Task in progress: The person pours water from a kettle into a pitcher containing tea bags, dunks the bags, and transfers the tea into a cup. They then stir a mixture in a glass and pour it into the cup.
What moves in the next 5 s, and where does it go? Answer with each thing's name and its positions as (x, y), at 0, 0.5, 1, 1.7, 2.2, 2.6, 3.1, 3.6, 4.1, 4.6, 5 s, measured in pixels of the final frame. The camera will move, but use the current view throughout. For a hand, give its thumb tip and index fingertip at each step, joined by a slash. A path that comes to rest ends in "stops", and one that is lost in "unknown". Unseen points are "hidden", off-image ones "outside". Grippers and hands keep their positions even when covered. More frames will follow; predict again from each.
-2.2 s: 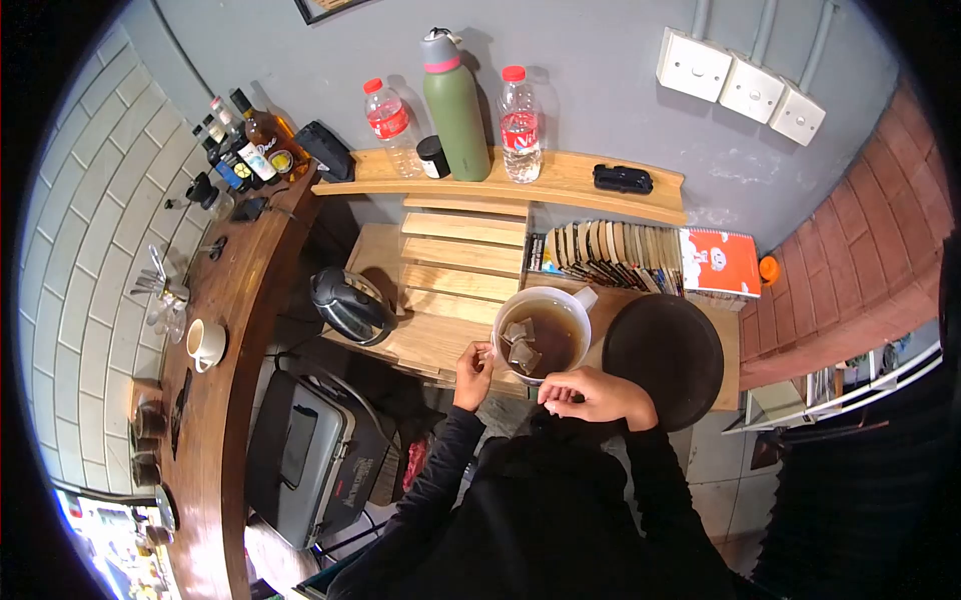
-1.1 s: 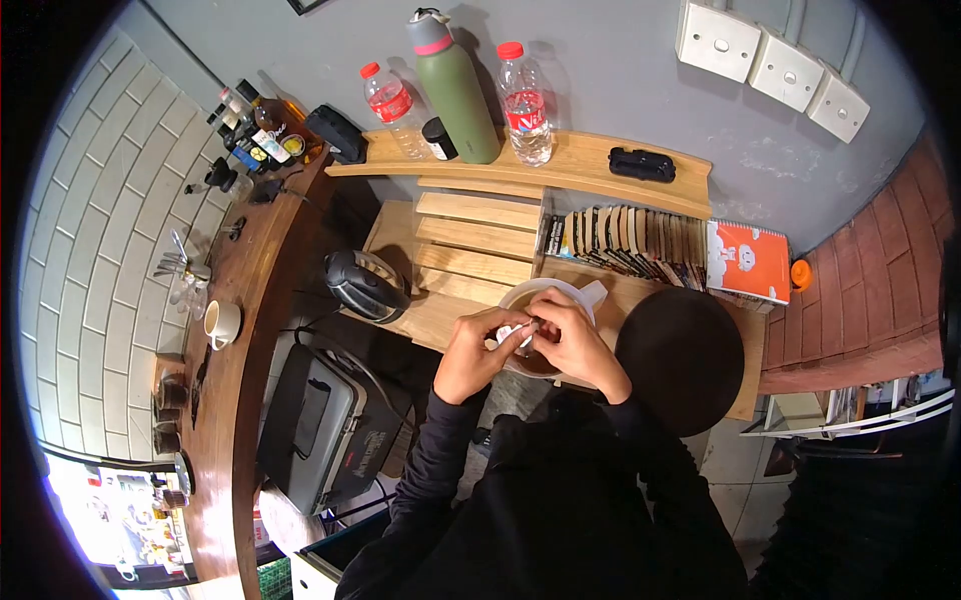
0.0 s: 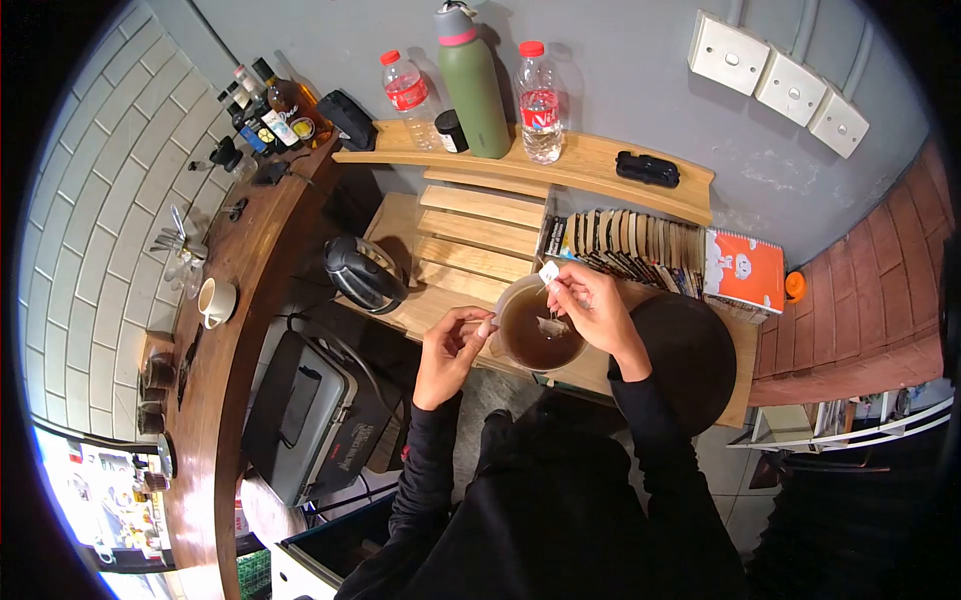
bunch of tea bags with strings and white tags: (551, 327) (547, 319) (545, 321) (552, 316) (538, 333) (527, 347) (558, 322) (533, 308) (534, 308) (533, 311) (534, 316)
left hand: (487, 324)/(486, 309) (503, 367)/(471, 308) (550, 376)/(505, 317) (538, 369)/(512, 315) (537, 371)/(508, 312) (538, 373)/(512, 314) (542, 372)/(497, 302) (546, 378)/(509, 300) (546, 373)/(508, 299) (546, 373)/(504, 304) (544, 372)/(508, 308)
right hand: (552, 283)/(549, 284) (557, 285)/(555, 286) (560, 286)/(558, 289) (579, 250)/(578, 255) (482, 311)/(491, 316) (583, 350)/(589, 352) (547, 260)/(549, 263) (543, 289)/(540, 289) (547, 277)/(545, 278) (547, 289)/(547, 286) (548, 294)/(546, 290)

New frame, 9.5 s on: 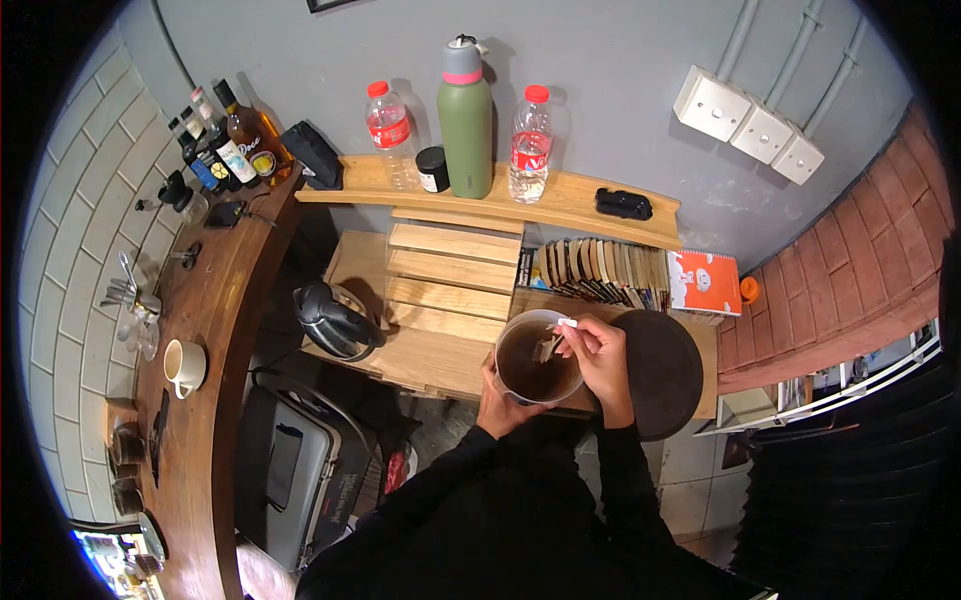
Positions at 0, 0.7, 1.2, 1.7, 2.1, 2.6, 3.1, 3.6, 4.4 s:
bunch of tea bags with strings and white tags: (544, 351) (542, 355) (542, 362) (550, 375) (544, 372) (555, 369) (551, 371) (547, 368) (542, 371)
left hand: (553, 402)/(519, 347) (554, 400)/(516, 346) (555, 400)/(517, 348) (486, 405)/(475, 351) (554, 370)/(553, 346) (557, 346)/(555, 344) (561, 343)/(563, 347) (555, 337)/(554, 347) (560, 341)/(557, 337)
right hand: (565, 323)/(559, 326) (558, 331)/(562, 328) (560, 347)/(568, 345) (557, 341)/(564, 338) (547, 338)/(558, 339) (563, 342)/(575, 336) (563, 354)/(563, 338) (568, 340)/(570, 336) (573, 331)/(576, 328)

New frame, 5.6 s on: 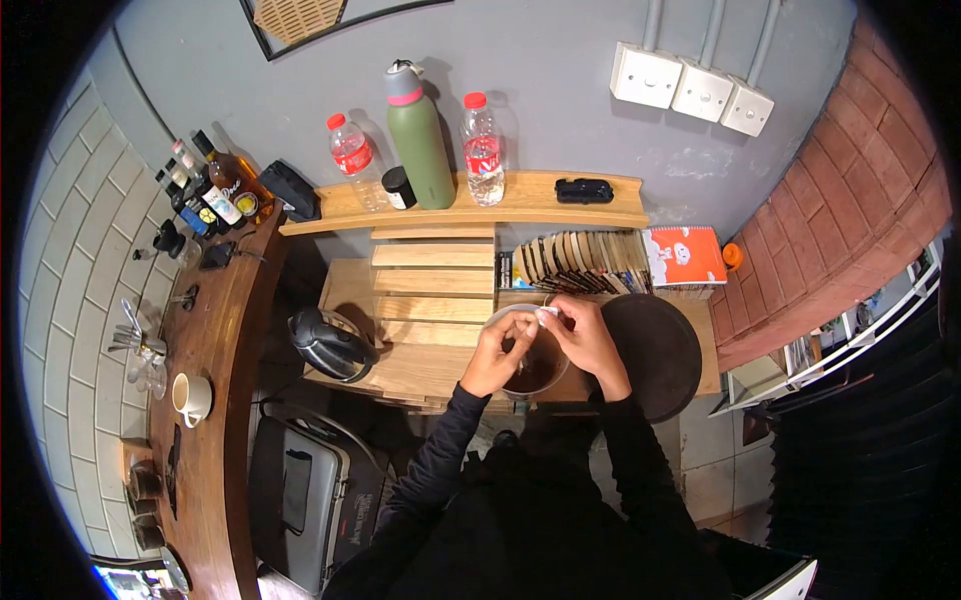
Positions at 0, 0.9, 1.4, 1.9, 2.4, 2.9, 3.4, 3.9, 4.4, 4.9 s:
bunch of tea bags with strings and white tags: (522, 363) (526, 357) (521, 357) (518, 360) (513, 361) (511, 364) (519, 351) (528, 338) (537, 324) (537, 328)
left hand: (533, 323)/(536, 323) (528, 328)/(535, 322) (525, 332)/(531, 336) (529, 325)/(524, 345) (522, 326)/(520, 343) (534, 329)/(534, 328) (530, 307)/(528, 317) (535, 299)/(536, 319) (500, 319)/(499, 314) (472, 339)/(476, 331)
right hand: (539, 307)/(553, 315) (538, 342)/(536, 303) (537, 336)/(543, 325) (535, 335)/(544, 331) (535, 331)/(540, 327) (542, 319)/(545, 309) (538, 329)/(533, 300) (549, 298)/(551, 293) (536, 300)/(536, 301) (522, 303)/(524, 300)

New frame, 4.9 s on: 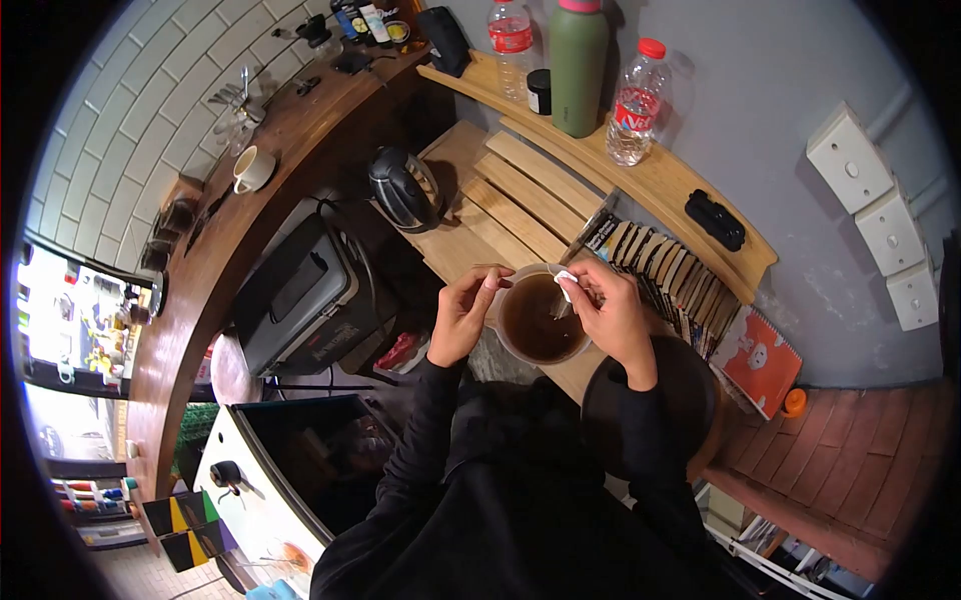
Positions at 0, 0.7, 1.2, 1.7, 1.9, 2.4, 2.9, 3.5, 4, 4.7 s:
bunch of tea bags with strings and white tags: (559, 309) (528, 314) (529, 300) (527, 306) (532, 314) (536, 310) (551, 317) (554, 308) (538, 306) (539, 315)
left hand: (495, 271)/(509, 267) (486, 286)/(494, 269) (512, 360)/(521, 266) stops

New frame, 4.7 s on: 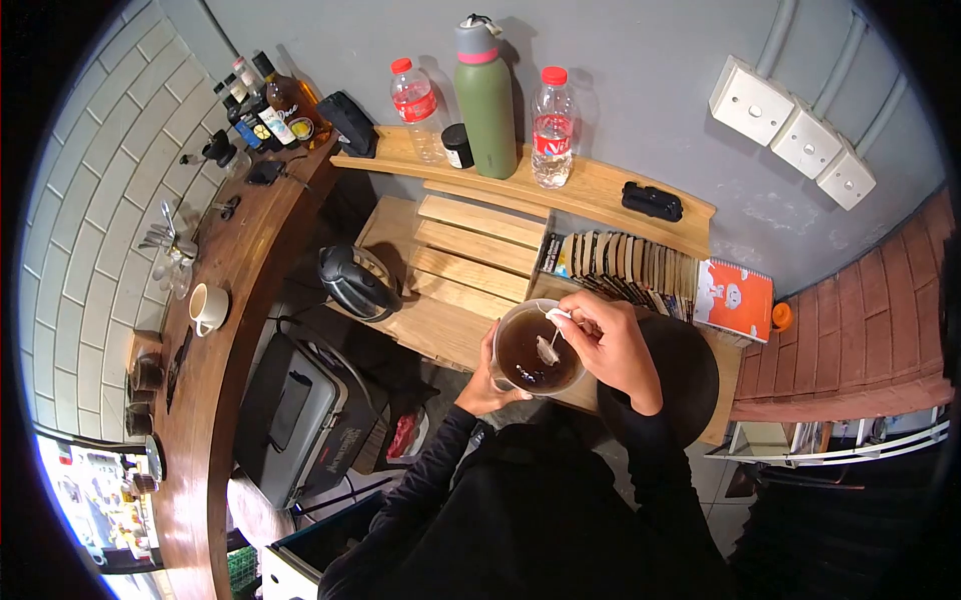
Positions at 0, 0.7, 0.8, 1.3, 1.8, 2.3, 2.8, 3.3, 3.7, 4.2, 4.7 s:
bunch of tea bags with strings and white tags: (547, 351) (549, 356) (550, 355) (541, 343) (540, 361) (533, 345) (549, 340) (555, 362) (552, 364) (565, 372) (542, 362)
left hand: (536, 394)/(498, 315) (538, 394)/(499, 316) (537, 396)/(498, 318) (542, 397)/(498, 324) (540, 398)/(498, 324) (540, 398)/(498, 324) (539, 397)/(495, 325) (538, 395)/(492, 327) (546, 404)/(492, 340) (560, 394)/(493, 338) (563, 395)/(496, 340)
right hand: (557, 316)/(561, 307) (561, 317)/(564, 310) (557, 317)/(565, 313) (556, 313)/(563, 308) (552, 310)/(557, 308) (553, 310)/(559, 308) (557, 316)/(562, 315) (553, 320)/(557, 315) (563, 312)/(566, 306) (558, 311)/(564, 306) (542, 303)/(546, 303)

